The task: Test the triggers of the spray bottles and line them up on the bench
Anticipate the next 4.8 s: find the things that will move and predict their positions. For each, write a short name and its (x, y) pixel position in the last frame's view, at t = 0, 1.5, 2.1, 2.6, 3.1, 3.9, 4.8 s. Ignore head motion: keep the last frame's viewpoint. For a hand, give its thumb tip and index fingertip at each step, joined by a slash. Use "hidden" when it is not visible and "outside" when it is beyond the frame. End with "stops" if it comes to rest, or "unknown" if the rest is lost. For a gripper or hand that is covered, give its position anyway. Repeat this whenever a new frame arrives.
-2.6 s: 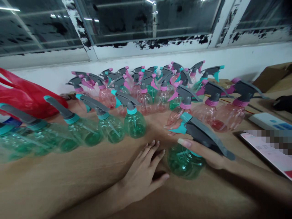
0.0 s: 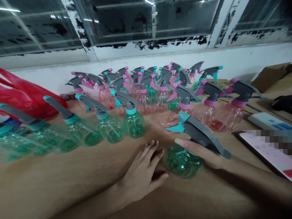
right hand: (175, 142)/(165, 127) (175, 141)/(168, 128) (174, 142)/(168, 128) (174, 142)/(168, 128) (175, 141)/(166, 126) (175, 139)/(170, 138) (177, 142)/(169, 128)

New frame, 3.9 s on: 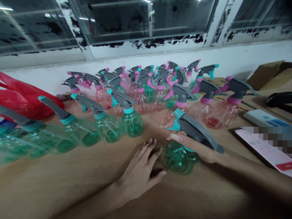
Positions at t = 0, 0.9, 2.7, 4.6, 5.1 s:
green spray bottle: (182, 150) (183, 149) (185, 152) (154, 114) (154, 114)
pink spray bottle: (177, 109) (177, 109) (177, 109) (177, 114) (184, 124)
left hand: (165, 173)/(162, 150) (164, 172)/(162, 150) (164, 172)/(161, 150) (158, 163)/(163, 152) (170, 154)/(165, 132)
right hand: (171, 137)/(167, 137) (174, 139)/(166, 127) (182, 162)/(181, 127) (176, 111)/(181, 102) (183, 124)/(186, 114)

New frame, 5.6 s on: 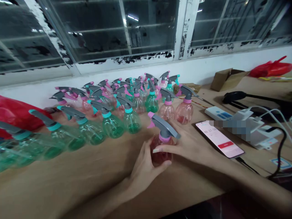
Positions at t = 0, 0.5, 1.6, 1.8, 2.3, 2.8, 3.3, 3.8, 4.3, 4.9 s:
pink spray bottle: (162, 147) (172, 140) (153, 131) (150, 129) (146, 127) stops
left hand: (168, 161)/(157, 137) (177, 164)/(166, 133) (147, 165)/(148, 146) stops
right hand: (155, 149)/(158, 129) (163, 128)/(161, 125) unknown

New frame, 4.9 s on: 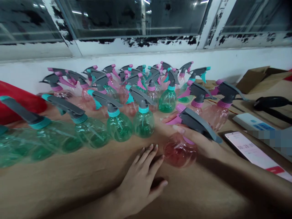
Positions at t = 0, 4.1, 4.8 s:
pink spray bottle: (182, 144) (184, 151) (184, 152)
right hand: (174, 129)/(167, 119) (175, 138)/(163, 125) (174, 138)/(164, 125)

